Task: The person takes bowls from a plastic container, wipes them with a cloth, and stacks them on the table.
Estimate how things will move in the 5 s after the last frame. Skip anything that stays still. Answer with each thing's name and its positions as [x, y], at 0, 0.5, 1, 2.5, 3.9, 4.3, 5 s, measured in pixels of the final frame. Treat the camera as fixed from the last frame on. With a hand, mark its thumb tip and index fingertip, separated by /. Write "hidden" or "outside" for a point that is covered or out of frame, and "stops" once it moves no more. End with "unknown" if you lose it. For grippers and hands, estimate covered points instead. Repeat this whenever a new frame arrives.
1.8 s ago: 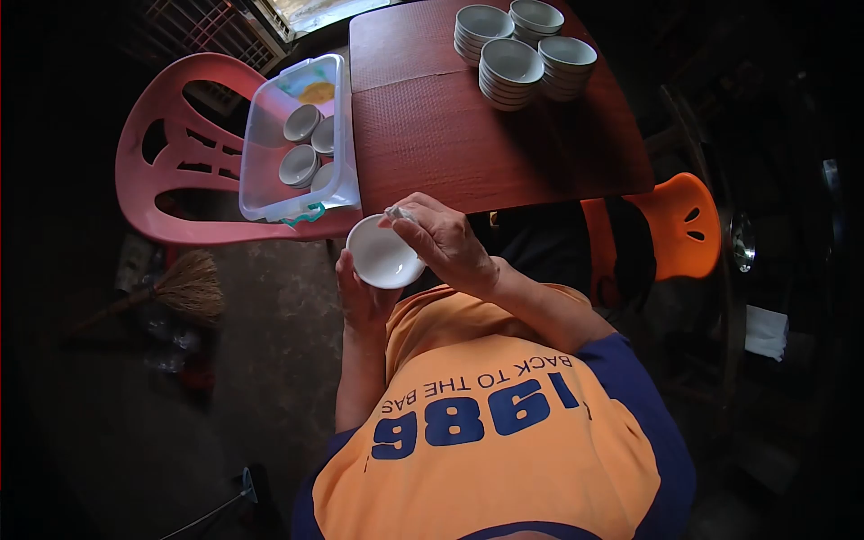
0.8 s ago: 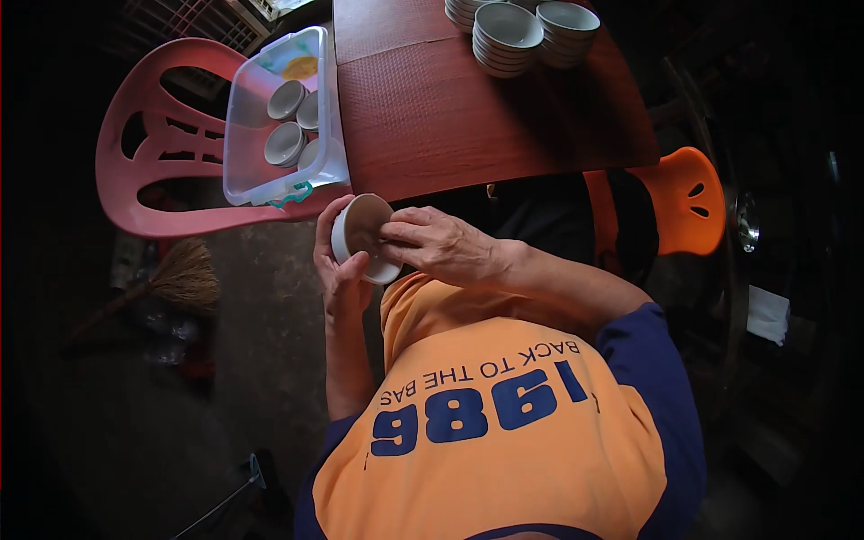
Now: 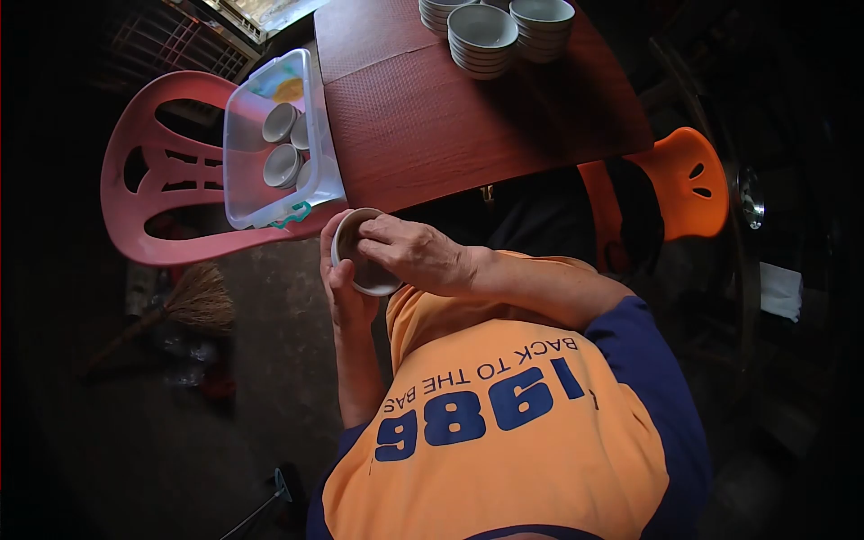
white ceramic bowl: [365, 252] [352, 252] [361, 243] [376, 248] [369, 240] [407, 220] [395, 231]
small white cloth: [363, 270] [357, 267] [369, 262] [393, 213] [410, 265] [401, 249] [383, 220]
left hand: [345, 263]/[345, 212] [312, 252]/[328, 219] [306, 237]/[342, 209] [373, 271]/[362, 217] [409, 262]/[343, 212] [339, 271]/[408, 253] [409, 266]/[408, 237]
right hand: [368, 266]/[360, 254] [398, 273]/[370, 269] [394, 275]/[375, 269] [391, 226]/[404, 216] [401, 227]/[397, 258] [416, 192]/[409, 181] [383, 213]/[372, 176]

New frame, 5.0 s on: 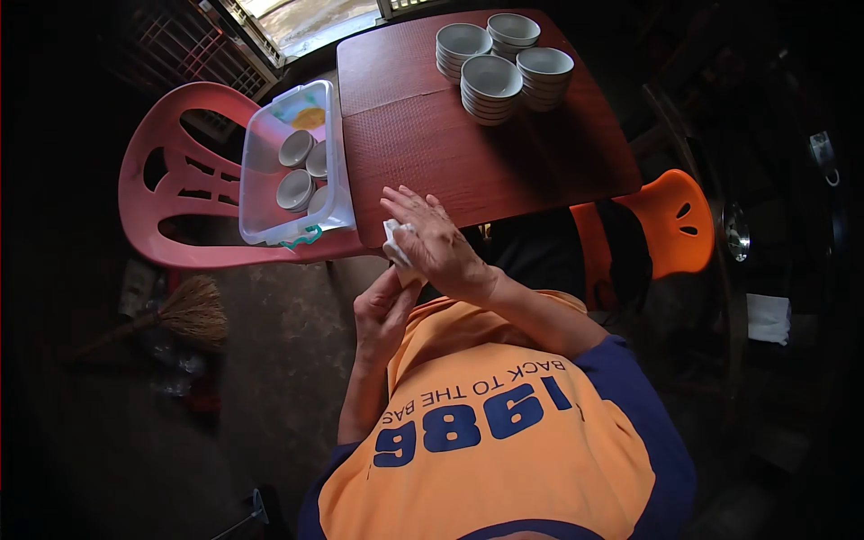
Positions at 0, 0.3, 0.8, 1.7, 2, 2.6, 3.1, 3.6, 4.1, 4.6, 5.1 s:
white ceramic bowl: [404, 256] [403, 258] [402, 257] [401, 256] [420, 244] [437, 160] stops
small white cloth: [396, 244] [400, 264] [393, 262] [423, 226] [457, 237] [507, 254] [533, 251] [539, 246] [532, 239] [520, 236] [514, 239]
left hand: [415, 288]/[416, 263] [414, 292]/[419, 271] [415, 300]/[421, 285] [390, 281]/[400, 259] [445, 271]/[444, 254] [451, 190]/[456, 178] [454, 192]/[456, 185] [336, 160]/[327, 148] [322, 213]/[324, 209] [335, 222]/[336, 220] [321, 212]/[316, 216]
right hand: [397, 238]/[388, 205] [397, 263]/[378, 226] [393, 263]/[382, 234] [421, 215]/[391, 228] [432, 222]/[397, 233] [509, 231]/[476, 246] [540, 232]/[503, 239] [544, 228]/[513, 233] [534, 223]/[508, 230] [528, 220]/[495, 227] [520, 223]/[488, 236]

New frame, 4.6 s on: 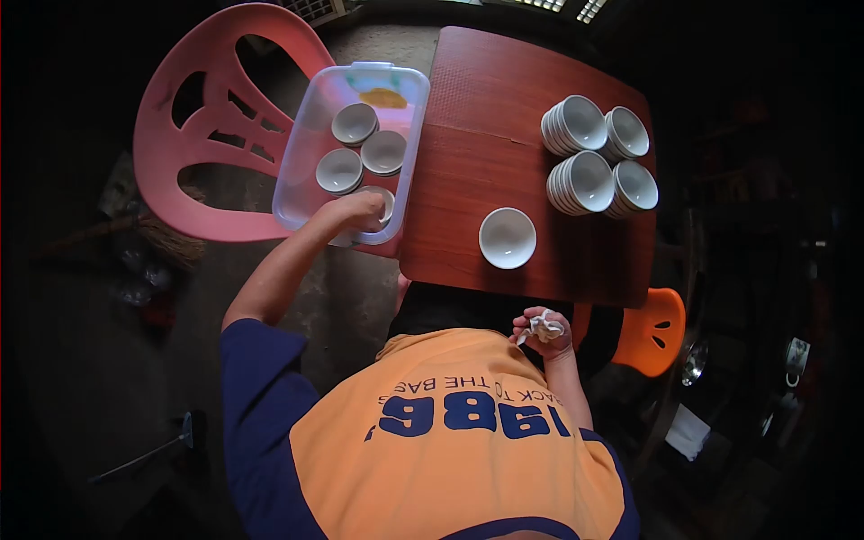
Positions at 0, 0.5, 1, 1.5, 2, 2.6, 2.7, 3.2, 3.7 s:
small white cloth: [543, 327] [540, 332] [546, 326] [546, 322] [547, 330] [551, 274] [551, 263] [543, 259] [560, 261]
white ceramic bowl: [339, 170] [339, 170] [339, 170] [341, 167] [337, 165] [518, 283] [536, 285] [534, 285] [535, 274]
left hand: [377, 229]/[375, 223] [367, 216]/[359, 215] [369, 221]/[366, 219] [349, 187]/[348, 183] [339, 177]/[334, 178] [529, 298]/[534, 282] [532, 306]/[537, 294] [529, 310]/[538, 299] [525, 289]/[535, 278]
right hand: [554, 316]/[527, 311] [549, 321]/[521, 322] [556, 316]/[529, 312] [557, 311]/[530, 303] [559, 321]/[526, 312] [536, 277]/[542, 244] [554, 254]/[537, 236] [537, 264]/[527, 243] [572, 246]/[541, 232]

